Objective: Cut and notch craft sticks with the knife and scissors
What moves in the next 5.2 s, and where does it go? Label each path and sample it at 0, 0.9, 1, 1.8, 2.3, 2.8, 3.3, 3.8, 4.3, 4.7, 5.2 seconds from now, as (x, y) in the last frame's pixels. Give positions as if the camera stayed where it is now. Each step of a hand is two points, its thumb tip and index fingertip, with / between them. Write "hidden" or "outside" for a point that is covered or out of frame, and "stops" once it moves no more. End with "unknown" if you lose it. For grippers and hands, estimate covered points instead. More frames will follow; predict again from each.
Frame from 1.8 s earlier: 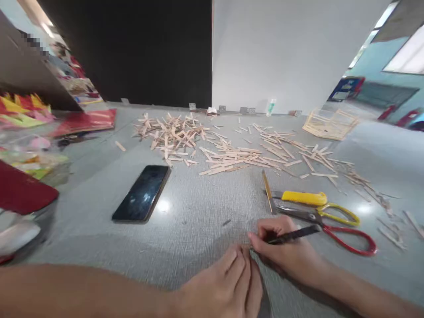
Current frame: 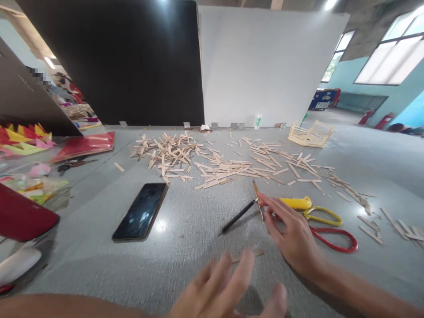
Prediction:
black pen: (238, 216) (218, 186) stops
large yellow and black utility knife: (293, 203) (286, 201) (288, 192) (284, 213) (295, 214) (321, 229) (299, 239) (299, 241) (299, 242) (299, 244) (300, 248)
pen-marked wooden craft stick: (250, 256) (247, 254) (249, 252) (257, 263) (249, 253) stops
left hand: (246, 292)/(275, 284) (239, 287)/(242, 263) (239, 288)/(244, 263) (255, 308)/(256, 261) (251, 299)/(257, 259) (252, 302)/(257, 257) (250, 300)/(261, 261) (249, 299)/(260, 261) (247, 299)/(260, 261) (248, 301)/(260, 261) (250, 301)/(260, 260)
right hand: (267, 212)/(256, 196) (292, 201)/(288, 204) (295, 193)/(289, 196) (282, 204)/(290, 197) (279, 224)/(297, 186) (275, 235)/(270, 238) (248, 236)/(253, 247) (247, 238)/(251, 250) (247, 238)/(250, 248) (247, 239)/(251, 250) (247, 239)/(256, 254)

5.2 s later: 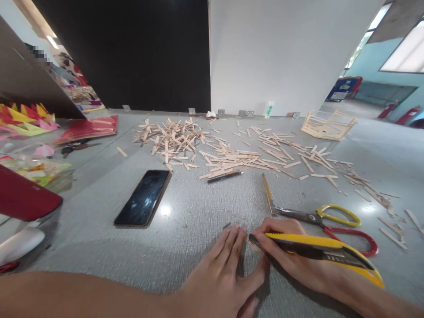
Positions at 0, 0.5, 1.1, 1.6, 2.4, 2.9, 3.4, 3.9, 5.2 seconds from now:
large yellow and black utility knife: (317, 251) (320, 257) (322, 266) (328, 269) (320, 253) (323, 262) (329, 267) (320, 249) (310, 231)
left hand: (255, 298)/(268, 257) (257, 314)/(271, 257) (258, 305)/(271, 257) (255, 297)/(269, 259) (255, 304)/(269, 259) (251, 308)/(269, 258) (248, 300)/(268, 256) (254, 315)/(270, 259) (253, 310)/(269, 259)
right hand: (255, 236)/(263, 252) (256, 230)/(270, 252) (256, 235)/(270, 256) (258, 237)/(274, 257) (256, 231)/(267, 251) (254, 232)/(271, 251) (255, 235)/(275, 254) (254, 231)/(268, 249) (251, 228)/(263, 243)

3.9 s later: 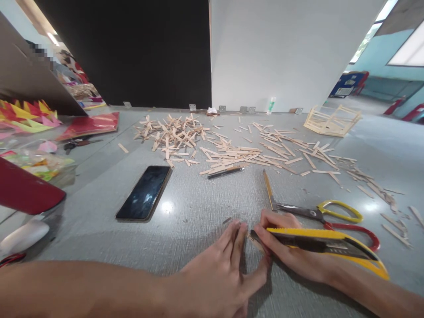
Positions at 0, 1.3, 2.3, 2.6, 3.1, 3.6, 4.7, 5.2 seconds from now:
large yellow and black utility knife: (320, 244) (310, 226) (321, 246) (326, 259) (328, 255) (320, 246) (329, 259) (324, 259)
left hand: (253, 307)/(270, 254) (252, 302)/(268, 254) (256, 304)/(269, 252) (252, 295)/(268, 253) (250, 294)/(267, 253) (252, 299)/(269, 253) (250, 291)/(267, 255) (239, 240)/(240, 239)
right hand: (254, 225)/(268, 244) (251, 223)/(263, 238) (255, 228)/(268, 244) (253, 230)/(272, 249) (255, 230)/(274, 248) (253, 229)/(264, 244) (254, 237)/(274, 250) (264, 226)/(275, 242)

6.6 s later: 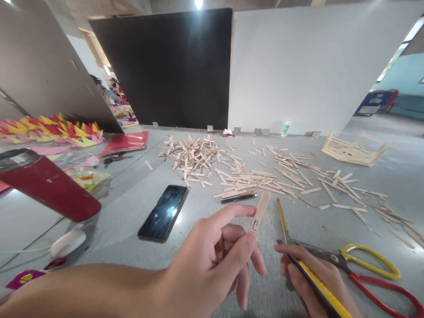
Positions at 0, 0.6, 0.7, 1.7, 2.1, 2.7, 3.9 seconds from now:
large yellow and black utility knife: (318, 286) (350, 295) (356, 294) (347, 299) (350, 311) outside outside
pen-marked wooden craft stick: (260, 215) (266, 282) (264, 290) (271, 276) stops
left hand: (260, 228)/(258, 217) (254, 265)/(253, 278) (251, 268)/(252, 279) outside/(280, 293) outside/(283, 288) outside/(280, 285) outside/(283, 303)
right hand: (287, 263)/(275, 252) (295, 254)/(290, 258) (291, 254)/(289, 267) (272, 261)/(283, 281) (272, 262)/(289, 291) (275, 272)/(293, 298) (273, 269)/(288, 295)

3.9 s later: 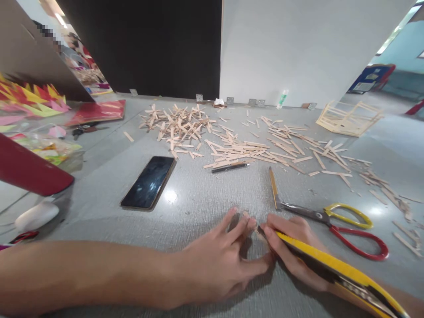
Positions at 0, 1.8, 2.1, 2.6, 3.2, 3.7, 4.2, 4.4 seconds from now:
large yellow and black utility knife: (335, 270) hidden (310, 174) stops
slim yellow craft knife: (274, 189) (274, 189) (280, 191) (288, 184) (279, 233) (274, 237) (271, 236) (263, 236)
pen-marked wooden craft stick: (260, 235) (261, 226) (256, 223) (256, 223) (257, 227) (255, 228) stops
left hand: (249, 275)/(271, 254) (253, 226)/(251, 238) (250, 225)/(249, 241) (252, 224)/(245, 238) (245, 226)/(241, 244) (246, 228)/(239, 245) (245, 228)/(235, 249) (245, 228)/(235, 247)

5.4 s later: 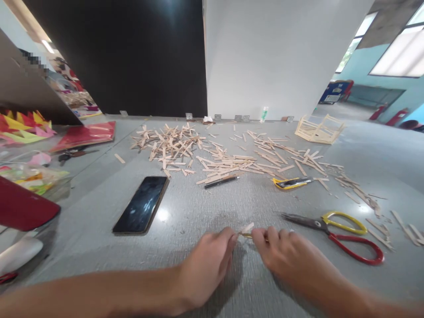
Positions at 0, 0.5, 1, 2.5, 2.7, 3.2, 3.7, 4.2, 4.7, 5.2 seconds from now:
slim yellow craft knife: (258, 237) (260, 232) (263, 237) (253, 225) (250, 231) (253, 233) (250, 240) (256, 242) (256, 241) (250, 238)
pen-marked wooden craft stick: (245, 231) (245, 224) (247, 231) (243, 226) (241, 226) (243, 221) (241, 220) (247, 226) (246, 228) (245, 223)
left hand: (236, 238)/(232, 258) (234, 237)/(236, 247) (235, 229)/(233, 249) (234, 227)/(228, 249) (232, 227)/(227, 249) (232, 224)/(230, 243) (231, 232)/(230, 248) (234, 237)/(228, 254) (236, 236)/(229, 256) (235, 234)/(228, 252)
right hand: (276, 245)/(265, 244) (301, 245)/(269, 224) (309, 251)/(269, 231) (273, 225)/(265, 232) (270, 227)/(263, 234) (267, 244)/(259, 246) (249, 244)/(254, 259) (249, 249)/(259, 261) (250, 249)/(267, 261) (244, 244)/(257, 258)

